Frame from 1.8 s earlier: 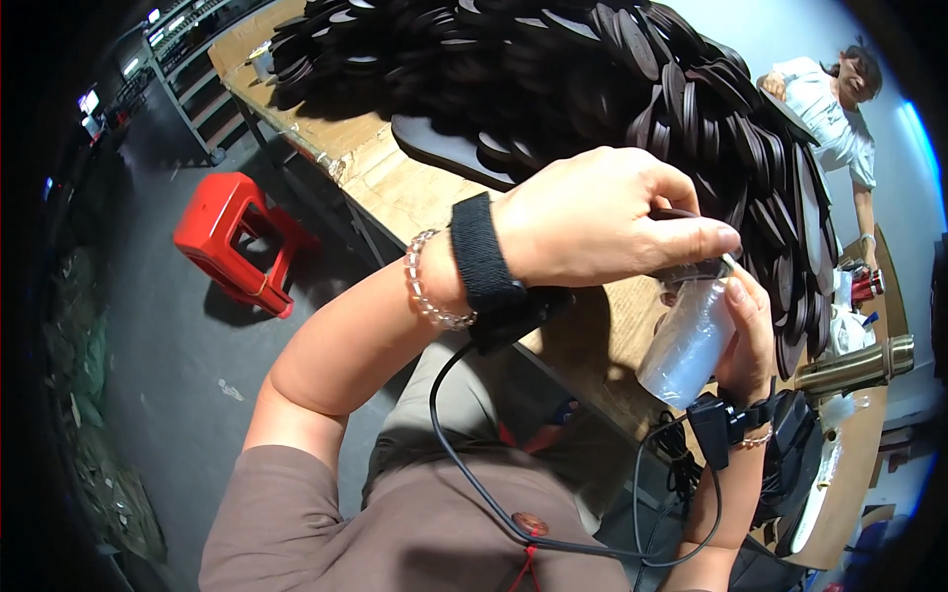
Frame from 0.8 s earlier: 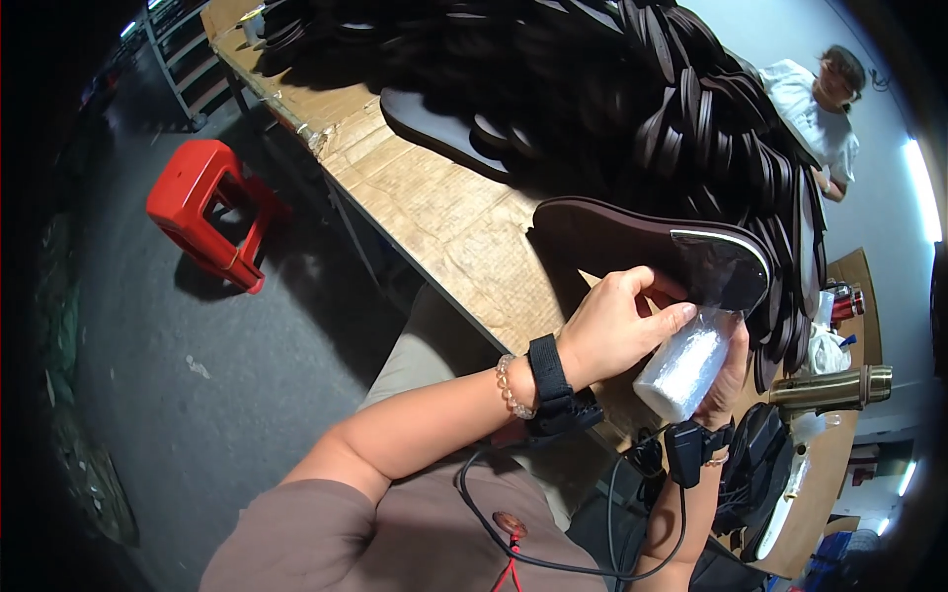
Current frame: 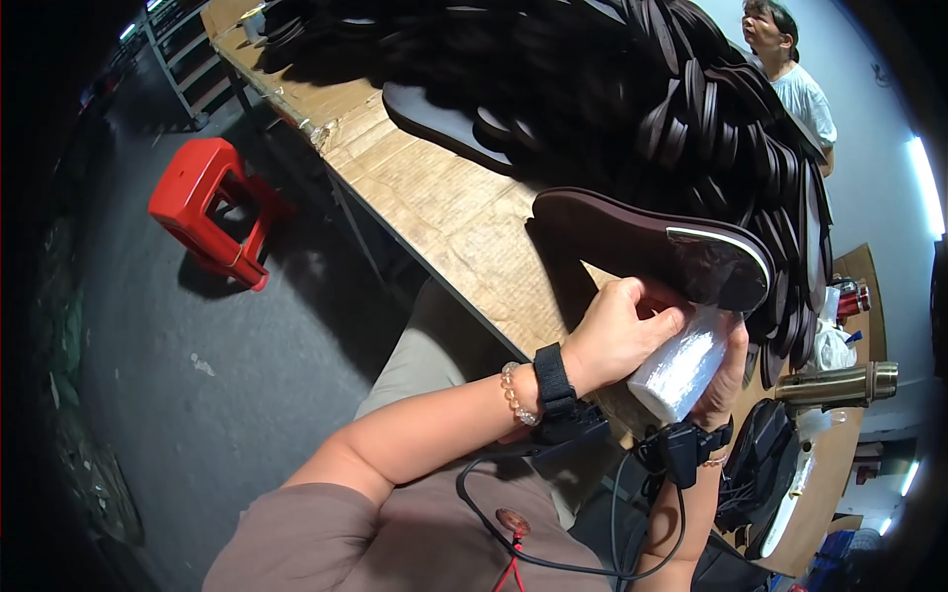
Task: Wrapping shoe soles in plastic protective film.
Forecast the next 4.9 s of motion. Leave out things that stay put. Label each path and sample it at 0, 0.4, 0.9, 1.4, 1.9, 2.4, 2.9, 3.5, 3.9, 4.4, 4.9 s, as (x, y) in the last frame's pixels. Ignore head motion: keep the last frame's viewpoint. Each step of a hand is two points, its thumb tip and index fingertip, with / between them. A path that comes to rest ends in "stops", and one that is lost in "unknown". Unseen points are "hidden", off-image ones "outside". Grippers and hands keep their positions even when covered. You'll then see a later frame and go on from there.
dark brown shoe sole with white edge: (652, 247) (654, 246) (624, 266) (589, 341) (581, 341) (575, 343) (579, 346) (582, 347) (584, 347) (587, 338) (583, 335)
clear plastic film roll with yellow end: (680, 366) (681, 367) (652, 379) (641, 411) (605, 424) (636, 417) (635, 401) (638, 407) (633, 404) (629, 399) (652, 375)
left hand: (678, 312)/(676, 311) (664, 332)/(663, 324) (553, 388)/(537, 281) (526, 442)/(594, 300) (530, 457)/(596, 349) (524, 452)/(592, 362) (527, 452)/(599, 375) unknown
right hand: (742, 324)/(711, 291) (740, 324)/(709, 294) (704, 331)/(677, 293) (610, 398)/(635, 341) (566, 445)/(591, 369) (568, 453)/(645, 371) (594, 413)/(650, 352) (602, 412)/(657, 360) (598, 413)/(650, 359) (594, 423)/(649, 338) (615, 386)/(676, 327)

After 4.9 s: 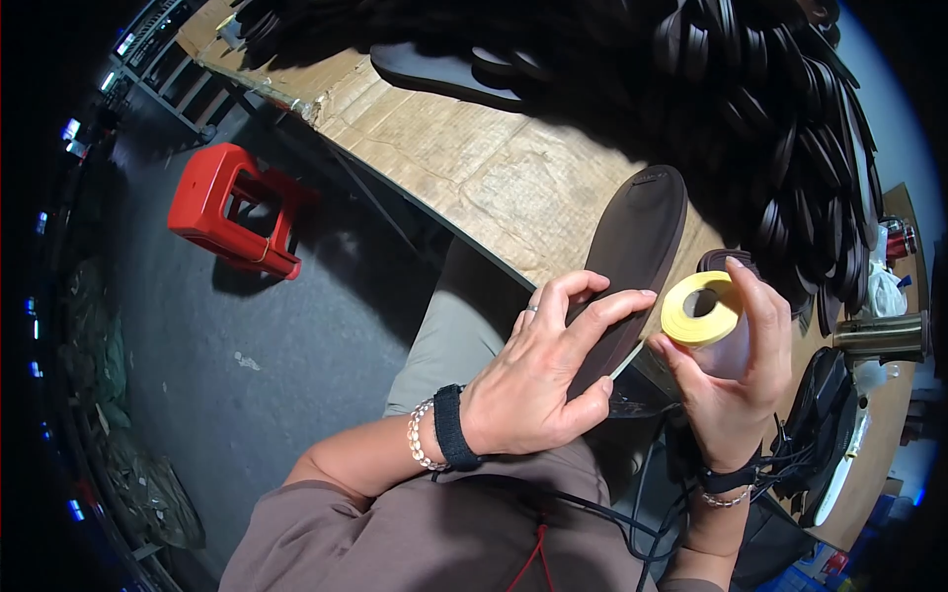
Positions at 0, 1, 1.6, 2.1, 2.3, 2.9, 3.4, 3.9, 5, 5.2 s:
clear plastic film roll with yellow end: (708, 321) (682, 310) (711, 276) (704, 277) (703, 278) (697, 276) (705, 271) (720, 245) stops
left hand: (591, 384)/(633, 295) (599, 347)/(609, 243) (612, 352)/(610, 246) (609, 355)/(607, 246) (610, 352)/(607, 244) (617, 317)/(604, 239) (636, 307)/(642, 185) (635, 316)/(645, 199) (635, 314)/(644, 196) (641, 298)/(644, 176)
right hand: (666, 337)/(732, 261) (644, 333)/(709, 239) (677, 302)/(732, 216) (674, 300)/(725, 222) (671, 301)/(724, 223) (669, 298)/(722, 218) (683, 293)/(722, 206) (694, 265)/(738, 194) stops

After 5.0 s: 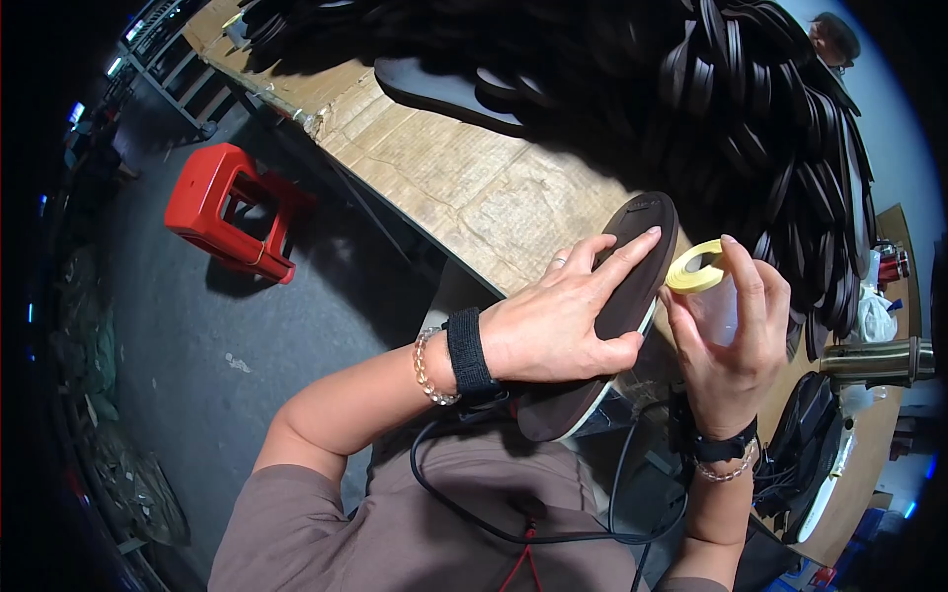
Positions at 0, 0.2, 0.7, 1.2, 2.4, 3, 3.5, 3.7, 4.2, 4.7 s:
dark brown shoe sole with white edge: (610, 318) (610, 317) (605, 320) (601, 320) (605, 359) stops
clear plastic film roll with yellow end: (705, 287) (704, 286) (703, 282) (709, 280) (717, 288) (711, 287) (730, 285) (729, 273) (718, 268) (711, 269)
left hand: (624, 345)/(638, 229) (630, 330)/(640, 210) (643, 305)/(649, 194) (637, 301)/(670, 199) (630, 357)/(660, 235) (634, 339)/(661, 237) (645, 316)/(658, 237) (638, 316)/(655, 229) (639, 318)/(645, 232) (639, 316)/(644, 233)
right hand: (683, 299)/(728, 239) (682, 295)/(725, 236) (684, 289)/(720, 225) (676, 307)/(718, 216) (687, 300)/(735, 234) (680, 299)/(729, 234) (700, 298)/(741, 239) (696, 280)/(746, 228) (688, 274)/(734, 222) (685, 274)/(728, 226)

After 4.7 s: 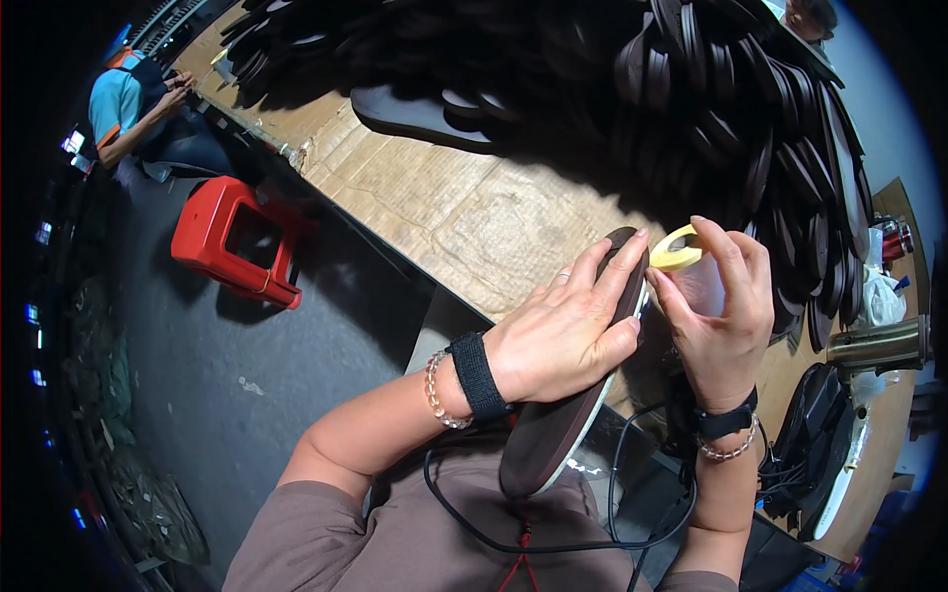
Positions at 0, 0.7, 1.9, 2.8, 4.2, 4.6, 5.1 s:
dark brown shoe sole with white edge: (581, 370) (575, 367) (573, 395) (561, 403) (576, 415) (593, 401) (598, 412)
clear plastic film roll with yellow end: (687, 268) (688, 268) (678, 274) (670, 316) (685, 310) (727, 329) (716, 297)
left hand: (616, 322)/(618, 237) (628, 314)/(628, 226) (622, 354)/(621, 254) (603, 402)/(616, 241) (615, 400)/(618, 267) (618, 417)/(606, 266) (623, 428)/(617, 274)
right hand: (662, 275)/(699, 220) (661, 278)/(699, 207) (652, 288)/(687, 221) (630, 345)/(693, 245) (639, 337)/(710, 248) (681, 374)/(743, 257) (668, 325)/(745, 234)

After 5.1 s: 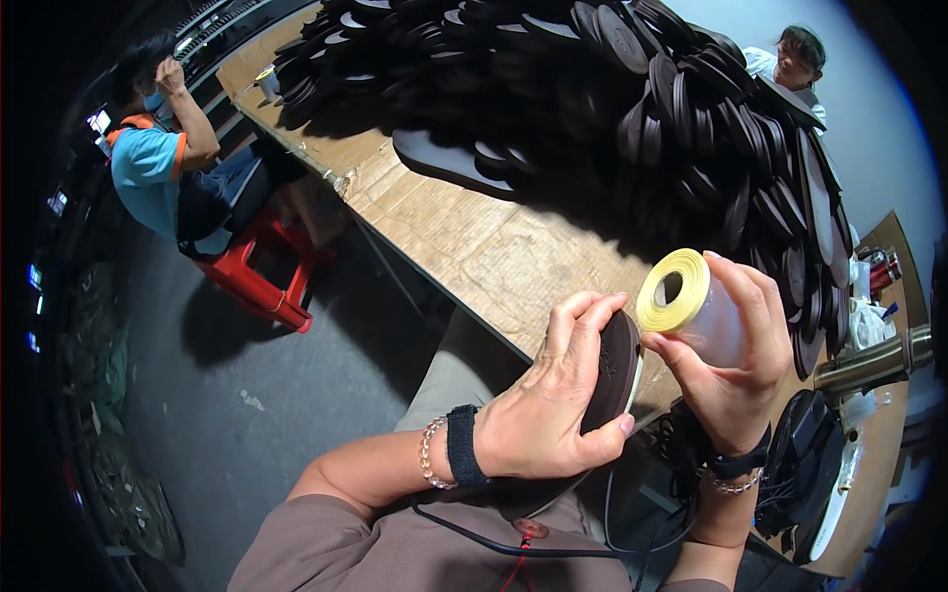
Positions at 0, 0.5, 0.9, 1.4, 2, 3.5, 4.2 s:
dark brown shoe sole with white edge: (597, 407) (594, 409) (594, 386) (587, 389) (597, 420) (604, 281) (585, 315)
clear plastic film roll with yellow end: (690, 308) (682, 311) (707, 312) (690, 310) (724, 326) (759, 267) (718, 315)
left hand: (618, 423)/(613, 294) (625, 409)/(612, 298) (614, 410)/(615, 277) (594, 431)/(608, 298) (600, 456)/(645, 299) (601, 344)/(666, 206) (611, 380)/(635, 243)
right hand: (654, 335)/(708, 255) (648, 336)/(704, 263) (671, 351)/(717, 240) (645, 341)/(710, 240) (650, 369)/(767, 231) (684, 274)/(799, 198) (649, 336)/(751, 251)

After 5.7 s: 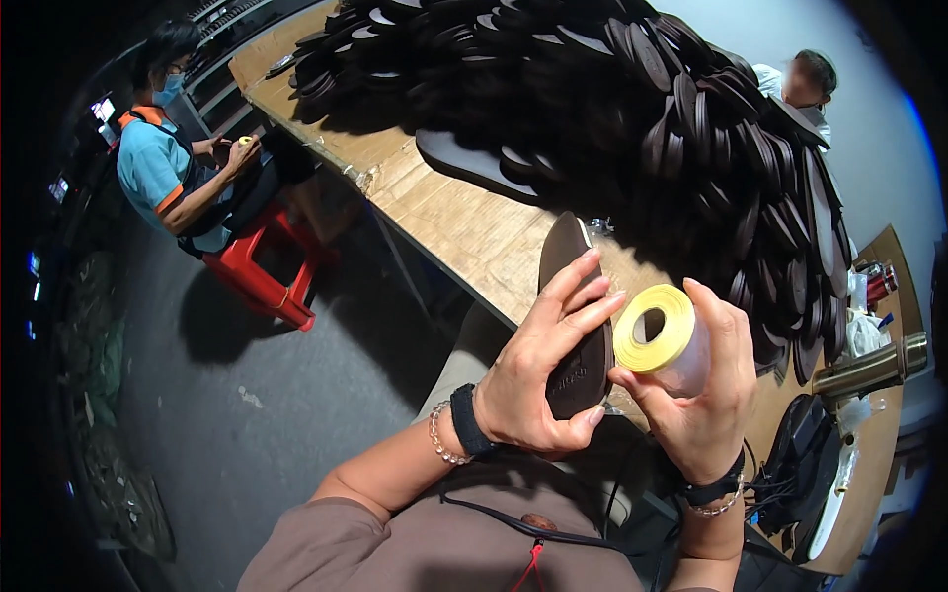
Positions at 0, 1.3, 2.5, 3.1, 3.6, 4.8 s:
dark brown shoe sole with white edge: (575, 318) (569, 304) (575, 299) (572, 299) (575, 292) (577, 290)
clear plastic film roll with yellow end: (665, 340) (654, 342) (657, 326) (646, 322) (638, 317) (649, 289)
left hand: (592, 412)/(620, 292) (572, 407)/(605, 307) (584, 391)/(596, 314) (583, 392)/(593, 309) (583, 354)/(579, 279) (588, 365)/(577, 274)
right hand: (611, 373)/(689, 286) (629, 366)/(671, 311) (617, 357)/(667, 293) (614, 343)/(662, 287) (612, 336)/(654, 271) (627, 312)/(658, 249)

